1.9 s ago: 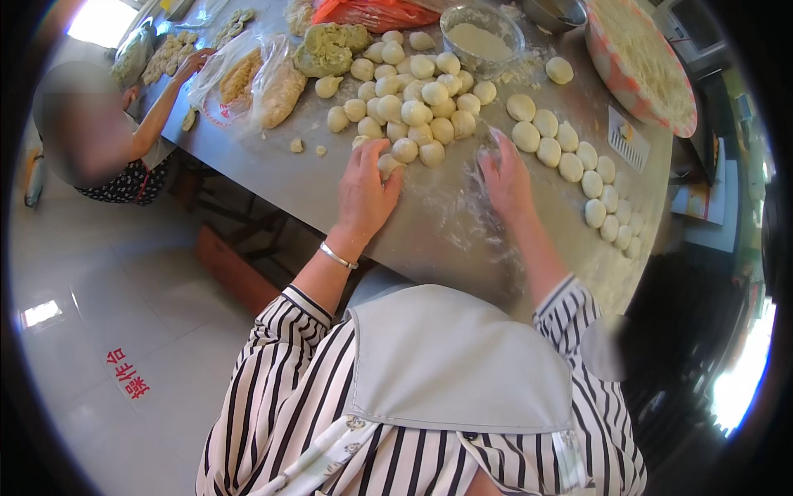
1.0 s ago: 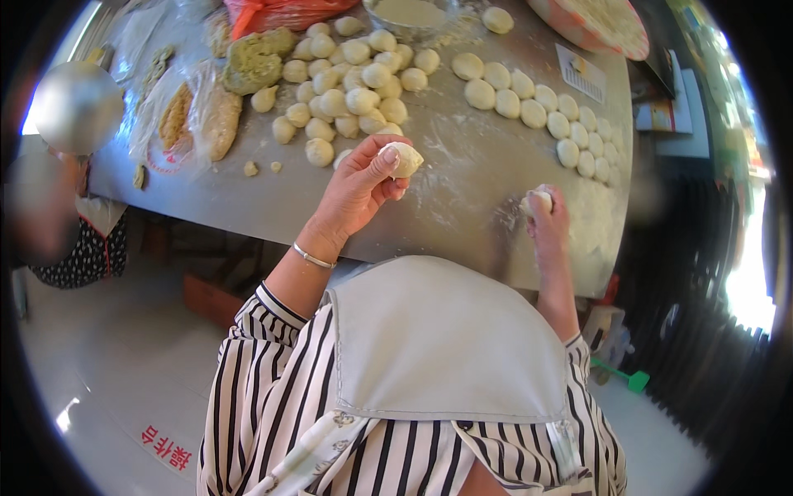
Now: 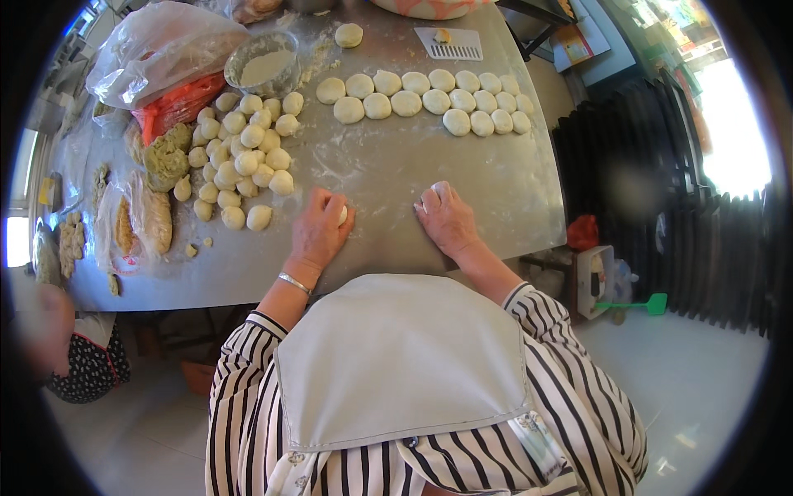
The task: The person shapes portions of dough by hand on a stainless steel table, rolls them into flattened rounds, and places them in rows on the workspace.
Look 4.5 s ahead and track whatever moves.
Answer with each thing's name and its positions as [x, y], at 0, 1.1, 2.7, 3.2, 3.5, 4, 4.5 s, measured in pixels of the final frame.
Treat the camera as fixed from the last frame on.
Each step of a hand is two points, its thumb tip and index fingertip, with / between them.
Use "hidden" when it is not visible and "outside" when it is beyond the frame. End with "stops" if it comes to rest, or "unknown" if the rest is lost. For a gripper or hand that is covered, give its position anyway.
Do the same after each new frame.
white dough ball: [338, 215] hidden [358, 225] [369, 214] [370, 215] [395, 130] [397, 128]
white dough ball: hidden hidden [425, 223] [416, 220] [413, 221] [424, 127] [426, 124]
left hand: [351, 215]/[344, 201] [366, 213]/[351, 175] [362, 203]/[353, 182] [361, 241]/[354, 205] [372, 239]/[358, 199] [397, 160]/[383, 130] [399, 153]/[385, 129]
right hand: [414, 212]/[425, 200] [404, 208]/[411, 170] [428, 206]/[427, 186] [436, 239]/[435, 199] [426, 243]/[403, 205] [429, 158]/[439, 138] [442, 148]/[449, 137]

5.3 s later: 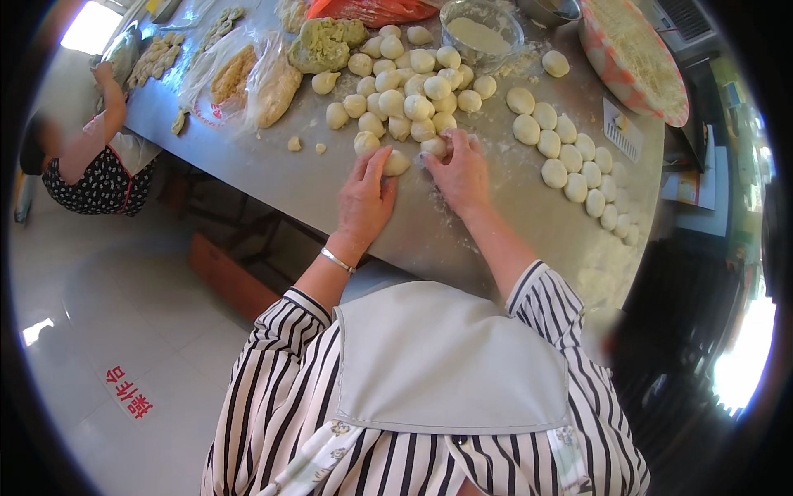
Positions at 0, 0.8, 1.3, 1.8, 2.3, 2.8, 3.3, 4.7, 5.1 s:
white dough ball: [395, 162] [426, 186] [450, 211] [456, 212] [451, 210] [446, 208] [462, 236] [467, 234] [489, 162]
white dough ball: [434, 149] [491, 187] [520, 254] [522, 258] [522, 258] [521, 258] [510, 269] [511, 260] [521, 182]
left hand: [392, 183]/[390, 152] [427, 176]/[430, 182] [458, 218]/[456, 202] [462, 227]/[467, 187] [467, 227]/[478, 183] [441, 214]/[433, 182] [468, 207]/[480, 191] [443, 251]/[457, 215] [481, 181]/[477, 145]
right hand: [426, 160]/[445, 136] [475, 189]/[491, 174] [504, 249]/[514, 243] [500, 260]/[522, 232] [485, 253]/[504, 217] [524, 257]/[536, 237] [512, 238]/[529, 223] [503, 283]/[514, 244] [509, 198]/[526, 176]

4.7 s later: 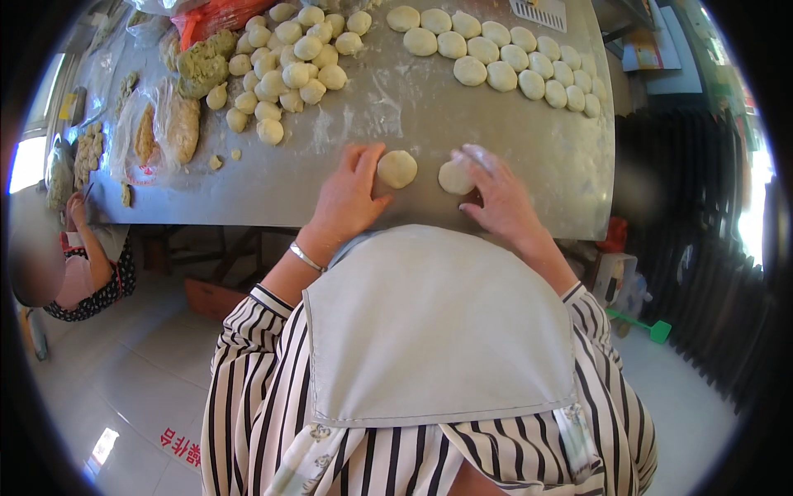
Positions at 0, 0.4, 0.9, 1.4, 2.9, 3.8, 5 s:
white dough ball: [396, 169] [394, 89] [403, 67] hidden [403, 63] stops
white dough ball: [456, 176] [436, 94] [436, 67] stops
white dough ball: [307, 47] [307, 47] [307, 47] [307, 47] [358, 158] [363, 149] [362, 149]
white dough ball: [348, 42] [348, 42] [348, 42] [348, 42] [468, 167] [469, 163] [472, 154]
left hand: [386, 196]/[382, 154] [398, 112]/[377, 80] [400, 90]/[380, 66] [323, 78]/[313, 52] [374, 164]/[361, 142] [382, 150]/[369, 135] [381, 148]/[368, 139]
right hand: [466, 204]/[457, 159] [436, 116]/[443, 86] [439, 106]/[441, 91] [384, 84]/[376, 58] [453, 182]/[467, 153] [449, 177]/[462, 144] [487, 136]/[454, 147]

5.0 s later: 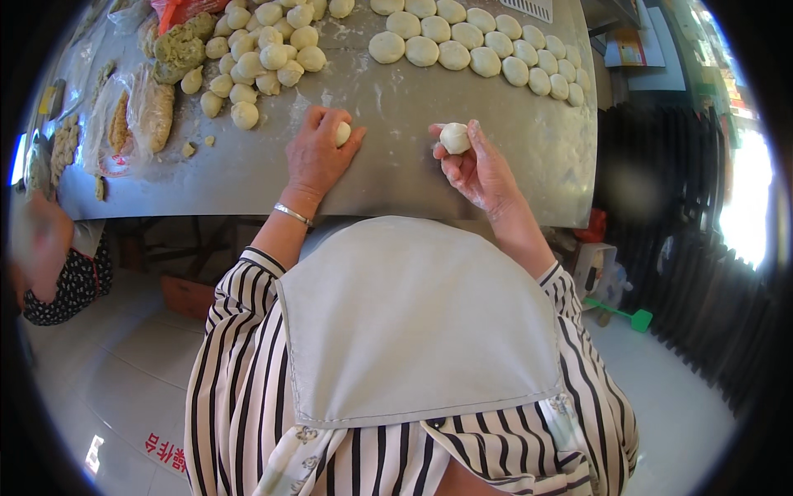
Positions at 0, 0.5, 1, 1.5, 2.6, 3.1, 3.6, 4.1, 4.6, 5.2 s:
white dough ball: [341, 133] [341, 132] [342, 132] [342, 132] [342, 131] [342, 132] [345, 135] [344, 134] [344, 133] [372, 164]
white dough ball: [455, 138] [457, 138] [444, 145] [441, 156] [441, 159] [443, 158] [440, 157] [442, 157] [443, 157] [433, 168]
left hand: [360, 133]/[347, 123] [361, 131]/[347, 122] [360, 131]/[348, 123] [360, 131]/[348, 122] [359, 131]/[348, 122] [359, 131]/[348, 121] [363, 143]/[348, 114] [381, 134]/[368, 89] [340, 124]/[320, 101] [367, 134]/[364, 117]
right hand: [471, 121]/[436, 132] [476, 117]/[426, 146] [447, 144]/[432, 134] [419, 174]/[438, 139] [429, 171]/[447, 149] [424, 177]/[444, 135] [425, 167]/[438, 137] [400, 163]/[412, 114] [453, 150]/[462, 123] [436, 145]/[446, 119]

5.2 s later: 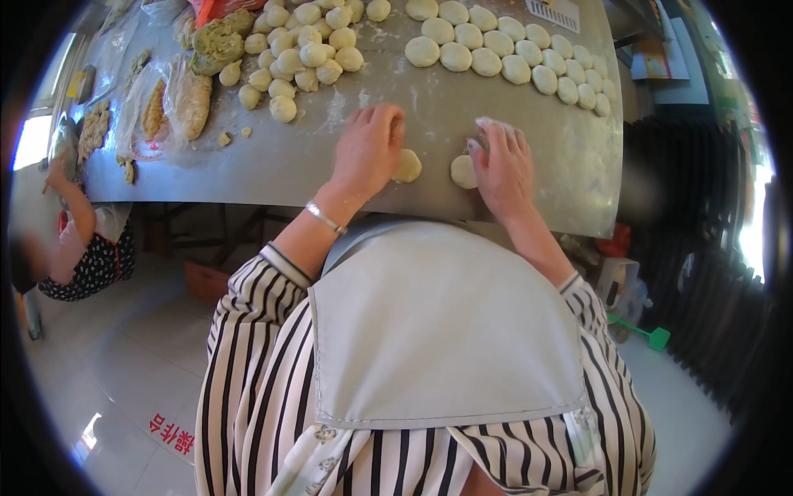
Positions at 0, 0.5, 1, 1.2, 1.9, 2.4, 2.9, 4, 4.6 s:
white dough ball: [405, 165] [414, 176] [405, 161] [410, 165] [423, 152] [573, 121] [582, 117] stops
white dough ball: [465, 171] [456, 178] [464, 172] [462, 178] [485, 161] [593, 132] [597, 125] stops
small golden pastry piece: hidden hidden hidden hidden hidden outside outside [540, 3] outside
left hand: [402, 135]/[399, 119] [427, 132]/[437, 108] [402, 143]/[393, 120] [403, 171]/[396, 147] [421, 172]/[404, 139] [557, 139]/[548, 113] [558, 133]/[551, 110] [405, 125]/[401, 121] [407, 121]/[405, 119]
right hand: [468, 150]/[478, 124] [448, 137]/[451, 106] [471, 163]/[476, 137] [464, 184]/[474, 165] [479, 183]/[477, 145] [577, 150]/[595, 130] [588, 151]/[604, 136] [541, 19]/outside outside

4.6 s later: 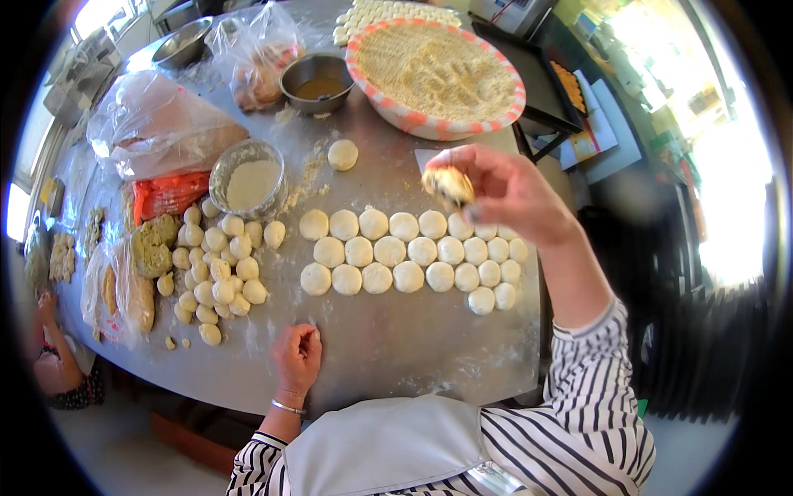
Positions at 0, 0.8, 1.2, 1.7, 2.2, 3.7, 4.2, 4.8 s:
white dough ball: [209, 334] [209, 334] [209, 334] [209, 334] [209, 334] [206, 328] [248, 369] [280, 372]
white dough ball: [254, 291] [254, 291] [254, 291] [254, 291] [254, 291] [267, 297] [383, 353] [361, 365]
left hand: [315, 334]/[312, 332] [271, 363]/[268, 361] [212, 351]/[208, 349] [208, 350]/[206, 348] [203, 345]/[204, 343] [236, 321]/[210, 306] [257, 349]/[258, 340] [302, 361]/[288, 345]

